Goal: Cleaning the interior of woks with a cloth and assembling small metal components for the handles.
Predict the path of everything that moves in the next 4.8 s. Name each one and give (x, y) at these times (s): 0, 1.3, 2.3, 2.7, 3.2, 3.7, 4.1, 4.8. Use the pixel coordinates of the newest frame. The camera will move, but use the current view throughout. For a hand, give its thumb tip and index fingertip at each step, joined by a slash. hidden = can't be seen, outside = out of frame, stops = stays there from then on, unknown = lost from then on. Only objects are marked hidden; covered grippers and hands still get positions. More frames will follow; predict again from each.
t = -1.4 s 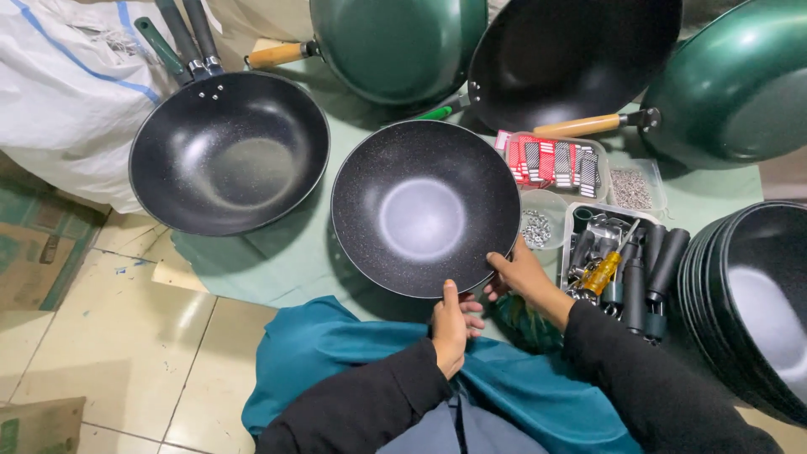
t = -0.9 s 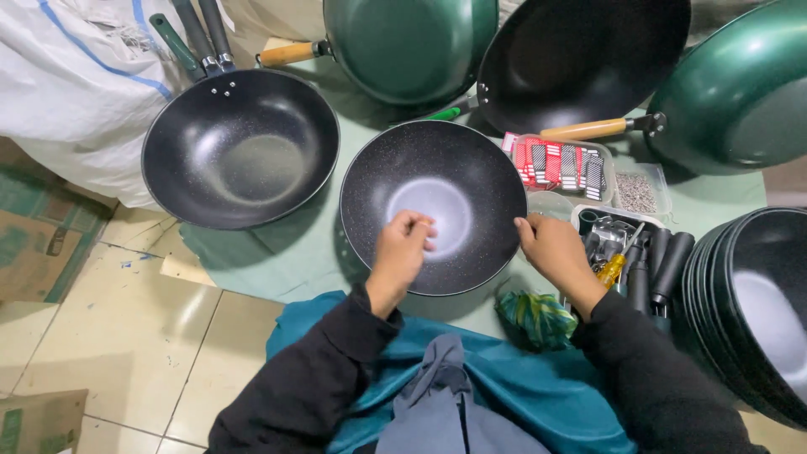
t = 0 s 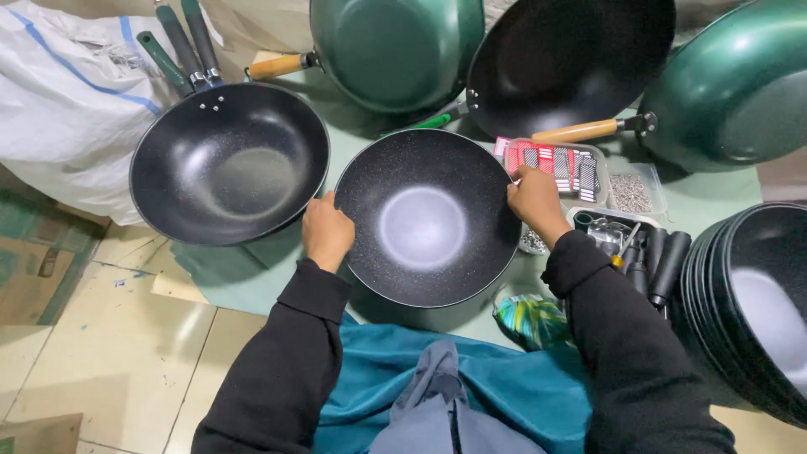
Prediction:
shiny metal handle bracket: hidden (629, 249) (612, 272) (610, 241) (592, 221) (528, 232) (501, 207) (490, 203)
left hand: (337, 215)/(331, 197) (616, 253)/(620, 245) (599, 275)/(597, 274) (605, 242)/(605, 239) (585, 225)/(594, 212) (512, 218)/(520, 226) (486, 215)/(491, 209) (470, 215)/(481, 205)
right hand: (514, 187)/(513, 181) (647, 245)/(646, 244) (612, 276)/(614, 274) (623, 236)/(613, 244) (598, 235)/(595, 226) (540, 224)/(539, 225) (517, 207)/(513, 207) (498, 184)/(496, 171)

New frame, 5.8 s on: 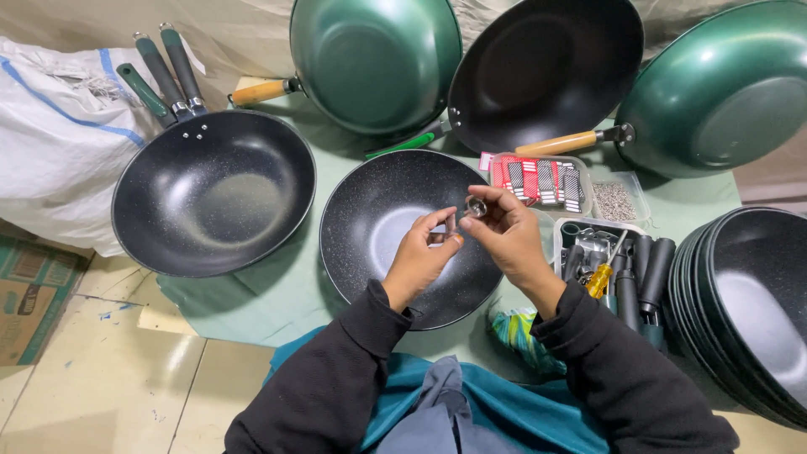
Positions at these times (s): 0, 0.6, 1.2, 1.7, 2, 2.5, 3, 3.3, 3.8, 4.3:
shiny metal handle bracket: (464, 216) (460, 225) (474, 235) (447, 214) (450, 216) (446, 214) (448, 215) (441, 209) stops
left hand: (459, 242)/(453, 211) (448, 235)/(460, 216) (460, 240)/(469, 239) (444, 223)/(444, 219) (448, 218)/(447, 221) (440, 215)/(439, 217) (437, 209)/(441, 217) (428, 205)/(440, 207) (431, 208)/(433, 218) (432, 209)/(437, 216)
right hand: (459, 222)/(470, 186) (448, 229)/(457, 205) (461, 222)/(470, 205) (473, 214)/(467, 222) (476, 214)/(471, 223) (480, 207)/(469, 219) (467, 222)/(469, 217) (463, 222)/(465, 215) (456, 232)/(451, 225) (461, 220)/(460, 204)

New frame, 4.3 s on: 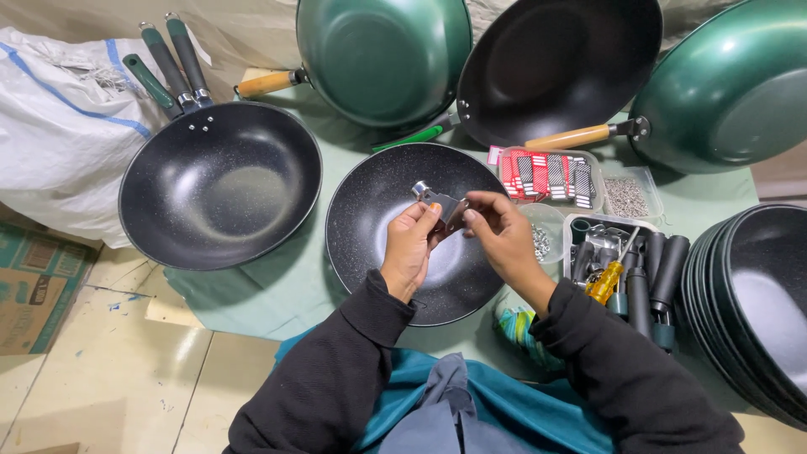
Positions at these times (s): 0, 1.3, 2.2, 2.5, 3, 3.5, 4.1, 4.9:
shiny metal handle bracket: (441, 203) (403, 209) (307, 223) (311, 227) (320, 227) stops
left hand: (439, 202)/(444, 209) (408, 218)/(400, 199) (314, 234)/(305, 225) (320, 232)/(307, 226) (339, 229)/(321, 226) stops
right hand: (468, 213)/(467, 197) (420, 222)/(418, 217) (376, 307)/(382, 299) (381, 311)/(384, 304) (383, 316)/(385, 306) (519, 191)/(512, 185) (549, 231)/(545, 228) (544, 227)/(542, 224)

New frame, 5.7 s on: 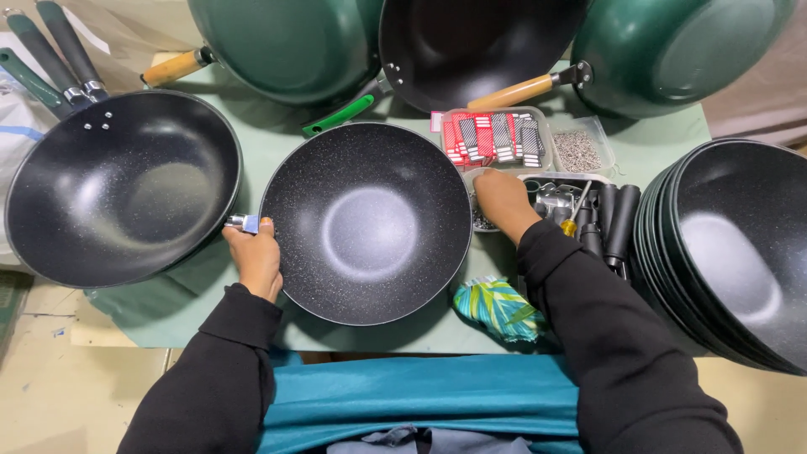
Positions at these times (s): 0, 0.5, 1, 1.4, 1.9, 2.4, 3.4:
small silver rivets: hidden hidden hidden hidden (443, 149) (375, 156) (353, 172)
right hand: (485, 189)/(486, 189) (484, 189)/(485, 192) (473, 194)/(479, 196) (479, 188)/(484, 187) (444, 142)/(440, 142) (368, 136)/(370, 145) (335, 163)/(323, 156)

